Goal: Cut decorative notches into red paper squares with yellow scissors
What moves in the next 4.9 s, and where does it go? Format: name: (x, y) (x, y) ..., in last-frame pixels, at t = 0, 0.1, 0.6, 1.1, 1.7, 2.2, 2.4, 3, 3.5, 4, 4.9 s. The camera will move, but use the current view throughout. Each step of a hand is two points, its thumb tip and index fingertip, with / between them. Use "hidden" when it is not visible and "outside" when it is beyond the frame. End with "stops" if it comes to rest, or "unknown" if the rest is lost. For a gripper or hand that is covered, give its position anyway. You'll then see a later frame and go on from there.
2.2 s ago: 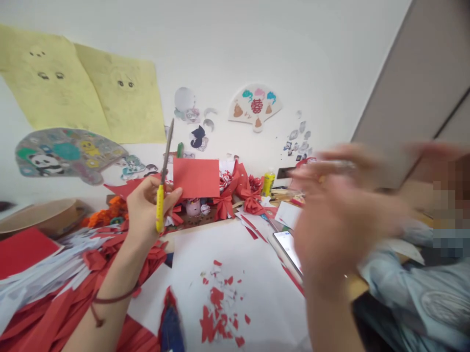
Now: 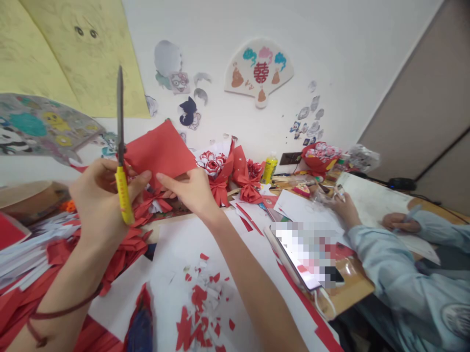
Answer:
yellow-handled scissors: (120, 158) (120, 158) (117, 156) (114, 156) (142, 164) (142, 170) (138, 168) (130, 175) (93, 167) (102, 172) (75, 158)
folded red paper square: (160, 154) (161, 153) (158, 152) (157, 153) (190, 149) (191, 143) (189, 141) (185, 148) (178, 153) (183, 152) (171, 161)
left hand: (153, 178)/(132, 174) (155, 179)/(132, 174) (153, 177)/(129, 175) (148, 178)/(125, 176) (147, 179)/(133, 182) (155, 184)/(138, 176) (149, 178)/(135, 175) (135, 187)/(125, 183) (104, 181)/(93, 182) (111, 185)/(97, 186) (100, 166)/(102, 164)
right hand: (155, 175)/(162, 185) (155, 175)/(163, 187) (154, 174)/(161, 186) (150, 174)/(159, 183) (177, 161)/(182, 173) (180, 161)/(186, 169) (178, 160)/(185, 169) (173, 167)/(182, 175) (166, 174)/(177, 179) (172, 174)/(180, 179) (164, 173)/(171, 181)

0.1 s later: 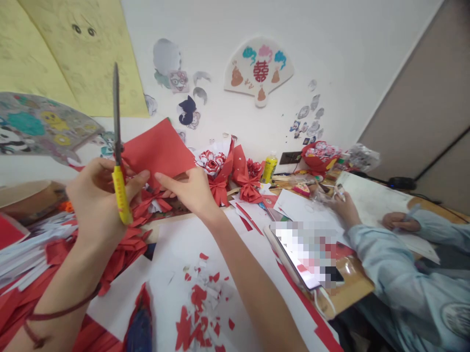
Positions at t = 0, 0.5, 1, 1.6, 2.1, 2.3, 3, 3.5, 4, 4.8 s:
yellow-handled scissors: (117, 157) (115, 156) (111, 155) (140, 164) (141, 170) (136, 168) (128, 174) (90, 167) (99, 171) (72, 158)
folded red paper square: (159, 153) (157, 152) (156, 153) (189, 148) (190, 142) (188, 140) (183, 147) (177, 152) (182, 152) (170, 160)
left hand: (153, 178)/(131, 174) (151, 177)/(127, 175) (146, 178)/(123, 176) (146, 179)/(132, 182) (154, 183)/(137, 175) (147, 178)/(134, 175) (133, 187)/(124, 183) (102, 181)/(91, 182) (109, 185)/(95, 186) (98, 166)/(99, 164)
right hand: (153, 174)/(161, 186) (153, 174)/(160, 185) (148, 174)/(158, 183) (176, 161)/(181, 172) (179, 161)/(185, 169) (177, 159)/(184, 168) (172, 167)/(181, 175) (165, 174)/(175, 178) (171, 174)/(178, 179) (162, 173)/(170, 180)

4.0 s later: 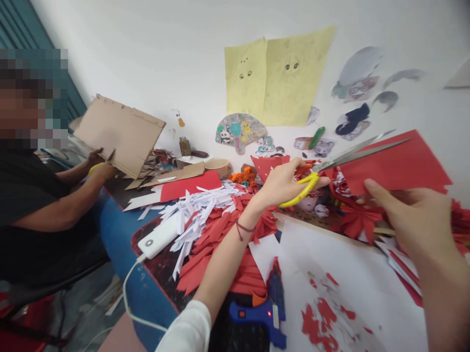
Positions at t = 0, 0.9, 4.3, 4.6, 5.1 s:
yellow-handled scissors: (321, 168) (313, 156) hidden (317, 161) (326, 168)
folded red paper square: (393, 167) (380, 173) (365, 162) (371, 173) (396, 170)
left hand: (328, 180)/(307, 176) (332, 166)/(320, 163) unknown
right hand: (363, 185)/(365, 192) (370, 184)/(362, 191) (375, 181)/(363, 183) (365, 185)/(357, 174) (381, 176)/(370, 186)

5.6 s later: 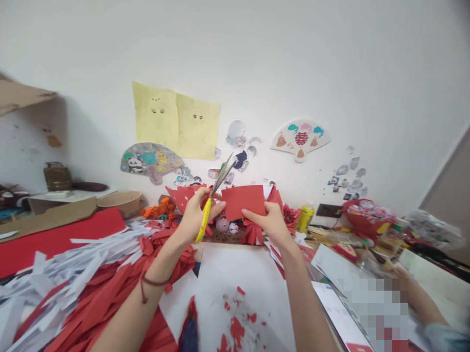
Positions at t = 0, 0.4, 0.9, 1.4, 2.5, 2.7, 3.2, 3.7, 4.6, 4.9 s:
yellow-handled scissors: (212, 194) (208, 198) (219, 204) (223, 208) (223, 207) (223, 207) (224, 206) (224, 203) (229, 206) (228, 206)
folded red paper square: (243, 201) (244, 194) (273, 193) (270, 196) (269, 197) (269, 197) (271, 198) (265, 199) (260, 205) (271, 193)
left hand: (224, 205)/(217, 199) (228, 203)/(217, 200) (220, 210)/(215, 201) (226, 215)/(221, 206) (224, 215)/(220, 207) (224, 215)/(220, 207) (227, 213)/(221, 209) (229, 209)/(221, 211) (236, 212)/(226, 221) (234, 214)/(225, 215)
right hand: (244, 211)/(242, 204) (238, 203)/(242, 192) (259, 198)/(259, 197) (254, 203)/(266, 218) (252, 203)/(267, 220) (252, 205)/(262, 218) (254, 199)/(259, 186) (250, 199)/(258, 187) (250, 200)/(255, 196) (256, 197)/(257, 199)

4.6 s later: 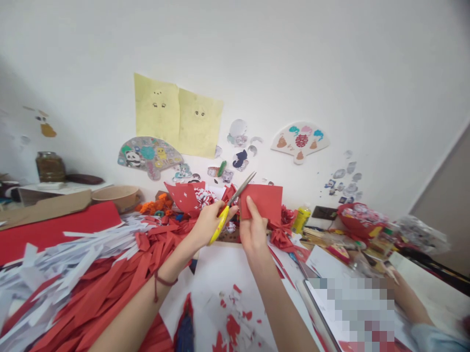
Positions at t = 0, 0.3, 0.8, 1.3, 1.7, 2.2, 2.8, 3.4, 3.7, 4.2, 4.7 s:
yellow-handled scissors: (230, 203) (229, 203) (215, 192) (225, 196) (236, 202) stops
folded red paper square: (261, 203) (274, 192) (248, 191) (284, 172) (295, 175) (293, 175) (291, 175) (292, 176) (295, 176) (299, 175) (300, 175)
left hand: (237, 209)/(227, 219) (235, 211)/(226, 212) (235, 203)/(226, 199) (233, 200)/(228, 200) (244, 208)/(236, 208) (241, 209)/(234, 206) (240, 210)/(236, 204) (241, 210)/(235, 207) (241, 209)/(233, 208) (240, 208)/(231, 210) (238, 209)/(233, 206)
right hand: (252, 198)/(256, 194) (258, 195)/(259, 197) (244, 207)/(244, 205) (266, 188)/(265, 186) (267, 188)/(270, 175) (266, 190)/(266, 177) (264, 190)/(269, 175) (264, 190)/(262, 181) (266, 191)/(267, 177) (269, 191)/(276, 175) (270, 191)/(275, 176)

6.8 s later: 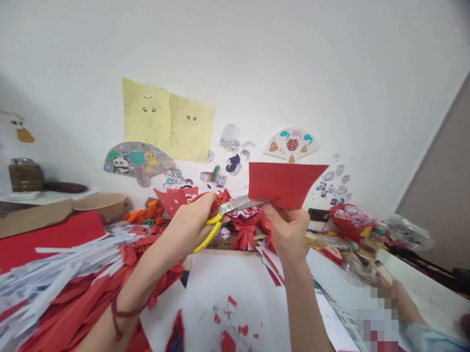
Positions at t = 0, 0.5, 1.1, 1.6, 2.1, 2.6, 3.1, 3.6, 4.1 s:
folded red paper square: (285, 184) (275, 190) (279, 188) (270, 207) (262, 208) stops
left hand: (223, 216)/(214, 212) (224, 213)/(215, 210) (217, 208)/(209, 209) (218, 210)/(211, 210) (228, 212)/(216, 216) (228, 213)/(216, 217) (226, 214)/(217, 214) (230, 214)/(219, 215) (229, 213)/(218, 214)
right hand: (263, 203)/(265, 193) (272, 198)/(272, 188) (282, 193)/(287, 177) (273, 211)/(268, 201) (259, 205)/(260, 200) stops

